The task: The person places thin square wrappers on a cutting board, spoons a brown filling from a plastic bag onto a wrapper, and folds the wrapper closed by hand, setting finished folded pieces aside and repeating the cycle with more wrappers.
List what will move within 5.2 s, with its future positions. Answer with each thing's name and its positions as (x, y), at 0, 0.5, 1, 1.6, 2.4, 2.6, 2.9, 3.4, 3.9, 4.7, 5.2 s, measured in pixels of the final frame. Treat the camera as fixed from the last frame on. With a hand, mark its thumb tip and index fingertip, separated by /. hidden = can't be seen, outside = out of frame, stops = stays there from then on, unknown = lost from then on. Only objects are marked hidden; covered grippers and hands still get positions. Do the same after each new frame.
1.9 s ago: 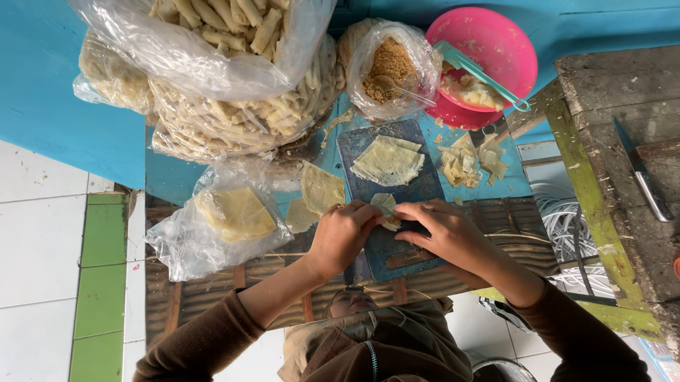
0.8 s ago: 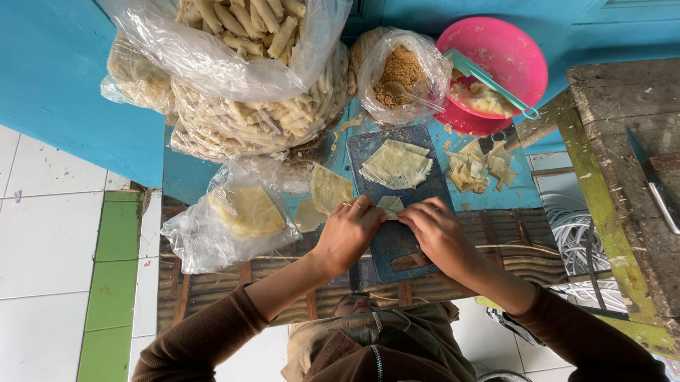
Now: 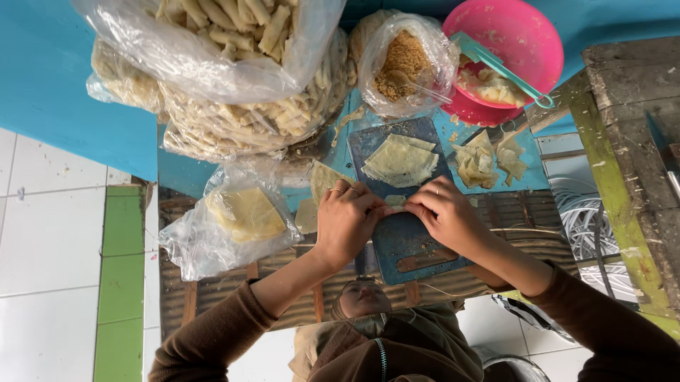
filled pastry wrapper roll: (394, 206) (397, 199) (393, 187) (435, 78) hidden hidden hidden hidden hidden hidden hidden
thin pastry wrapper: (401, 162) (401, 162) (401, 162) (401, 162) (389, 150) (396, 148) (404, 146) (403, 164) (401, 185) stops
left hand: (391, 210)/(380, 207) (389, 205)/(383, 201) (383, 194)/(382, 188) (371, 145)/(376, 141) (366, 161)/(367, 149) (367, 164)/(364, 149) (377, 170)/(373, 155) (367, 153)/(361, 148) (379, 176)/(367, 171) (380, 176)/(369, 164) (382, 183)/(371, 165)
right hand: (409, 208)/(411, 203) (409, 204)/(410, 196) (405, 196)/(400, 184) (465, 90)/(465, 75) (390, 166)/(393, 156) (393, 172)/(393, 164) (418, 125)/(413, 125) (411, 172)/(411, 161) (425, 80)/(429, 70) (431, 80)/(431, 75) (426, 81)/(424, 77)

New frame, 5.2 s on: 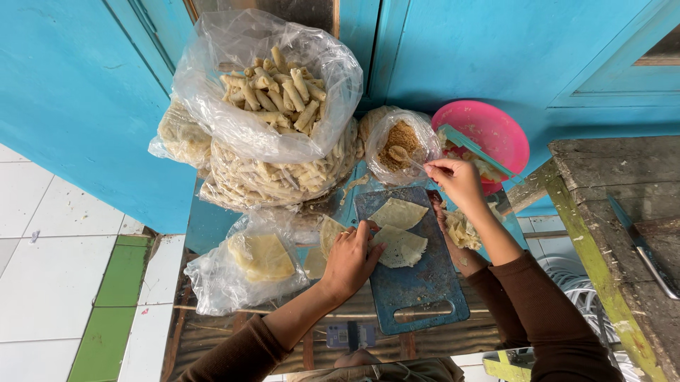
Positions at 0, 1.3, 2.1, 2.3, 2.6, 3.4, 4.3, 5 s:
clear plastic spoon: (410, 160) (426, 229) (407, 161) stops
left hand: (383, 245)/(374, 229) (375, 253)/(375, 232) (386, 266)/(377, 237) (383, 269)/(379, 243) (385, 271)/(383, 247) (381, 259)/(384, 243) (374, 269)/(383, 256) (394, 254)/(382, 249)
right hand: (422, 163)/(420, 159) (461, 241)/(450, 232) (413, 248)/(425, 238) (411, 243)/(418, 235) (404, 245)/(406, 232) (403, 260)/(402, 239) (411, 271)/(398, 245) (403, 253)/(402, 245)

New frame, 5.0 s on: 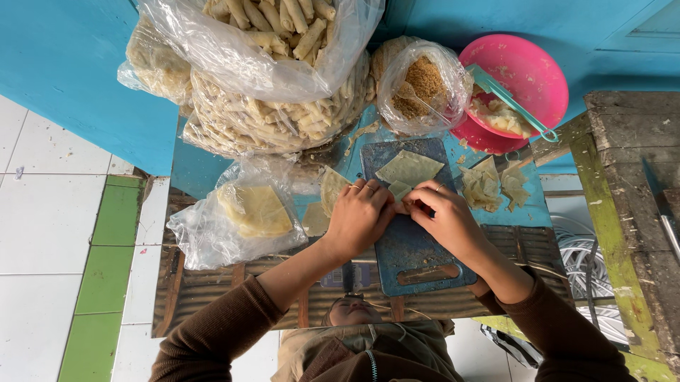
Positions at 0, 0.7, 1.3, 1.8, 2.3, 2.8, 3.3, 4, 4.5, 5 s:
thin pastry wrapper: (399, 198) (398, 195) (397, 191) (400, 192) (392, 192) (399, 175) hidden hidden hidden hidden
left hand: (400, 209)/(387, 203) (397, 202)/(390, 198) (395, 194)/(389, 188) (396, 192)/(388, 189) (386, 182)/(382, 176) (383, 165)/(374, 156) (402, 162)/(389, 154) (399, 173)/(388, 157) stops
right hand: (410, 208)/(409, 200) (404, 203)/(406, 195) (405, 194)/(408, 188) (410, 194)/(410, 188) (417, 205)/(404, 187) (411, 179)/(406, 161) outside (434, 102)/(433, 95) (445, 106)/(440, 101) (436, 105)/(431, 101)

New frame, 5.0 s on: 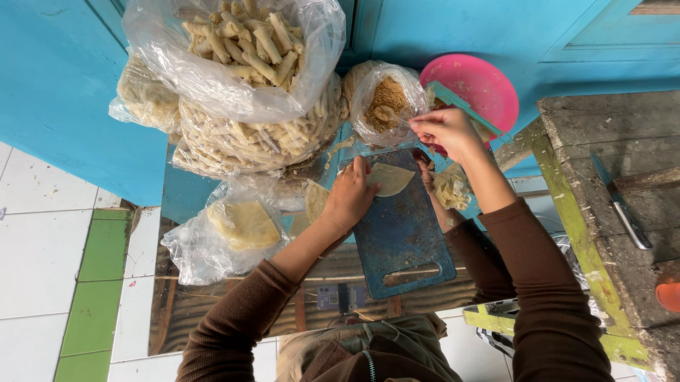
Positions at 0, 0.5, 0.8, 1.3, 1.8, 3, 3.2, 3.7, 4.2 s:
clear plastic spoon: (397, 120) (404, 179) (401, 183) (401, 179) (405, 188) (392, 117) stops
left hand: (379, 185)/(364, 169) (388, 195)/(364, 169) (387, 197)/(363, 168) (378, 203)/(362, 173) (371, 187)/(361, 172) (374, 198)/(378, 189) (375, 196)/(379, 192) (371, 199)/(380, 192) (369, 198)/(380, 190)
right hand: (405, 120)/(400, 117) (430, 185)/(423, 180) (425, 189)/(421, 181) (433, 194)/(428, 184) (435, 197)/(429, 191) (402, 171)/(410, 161) (397, 174)/(401, 160) (394, 184)/(392, 169) (394, 192)/(388, 188)

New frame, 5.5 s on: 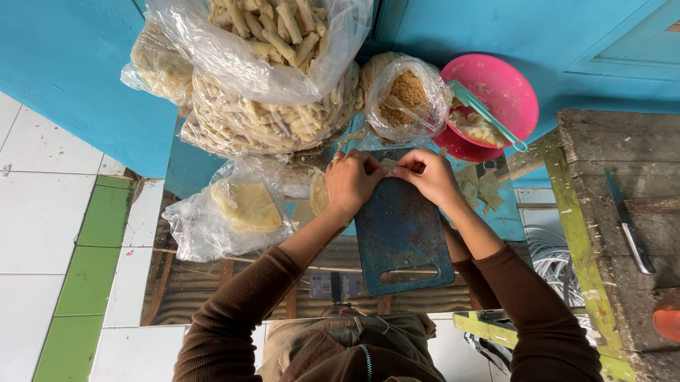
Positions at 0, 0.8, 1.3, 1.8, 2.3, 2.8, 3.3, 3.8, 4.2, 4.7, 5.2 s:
thin pastry wrapper: (388, 169) (388, 164) (388, 156) (395, 110) hidden hidden hidden hidden hidden hidden hidden
small stack of pastry wrappers: (319, 190) (319, 190) (327, 196) (335, 202) (350, 169) (369, 154) (348, 170) (340, 165) (367, 181) (377, 191) (375, 188)
left hand: (384, 169)/(373, 167) (381, 167)/(376, 165) (342, 157)/(353, 143) (333, 187)/(319, 170) (344, 155)/(345, 153) (366, 181)/(357, 163) (348, 177)/(348, 165) (338, 170)/(338, 160) (376, 199)/(368, 183) (371, 200)/(370, 194) (369, 200)/(368, 189)
right hand: (392, 169)/(396, 165) (398, 170)/(397, 163) (414, 168)/(394, 149) (413, 120)/(417, 112) (358, 125)/(364, 90) (383, 179)/(386, 166) (384, 178)/(388, 173) (373, 203)/(370, 177) (387, 184)/(381, 177) (385, 188)/(379, 176) (384, 192)/(391, 164)

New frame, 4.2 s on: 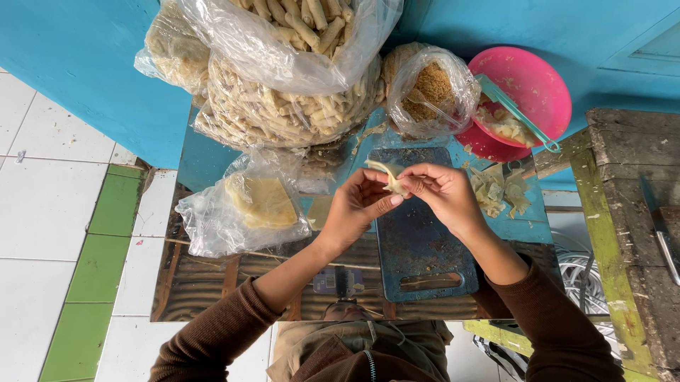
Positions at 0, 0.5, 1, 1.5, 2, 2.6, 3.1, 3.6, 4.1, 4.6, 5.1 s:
small stack of pastry wrappers: (387, 178) (397, 189) (396, 185) (394, 188) (390, 193) (389, 192) (389, 191) (388, 191) (388, 192) (395, 187) (393, 183)
left hand: (393, 197)/(386, 180) (389, 197)/(388, 191) (386, 198)/(386, 186) (385, 202)/(385, 187) (386, 190)/(380, 173) (387, 193)/(384, 183) (385, 194)/(387, 184) (386, 195)/(387, 183) (383, 195)/(385, 184) (378, 193)/(378, 191) (365, 176)/(368, 183)
right hand: (406, 182)/(399, 174) (403, 186)/(397, 173) (403, 190)/(410, 161) (403, 192)/(411, 169) (401, 195)/(400, 181) (404, 188)/(398, 184) (401, 191)/(399, 186) (400, 190)/(397, 184) (402, 191)/(397, 186) (428, 167)/(418, 173) (416, 173)/(427, 163)

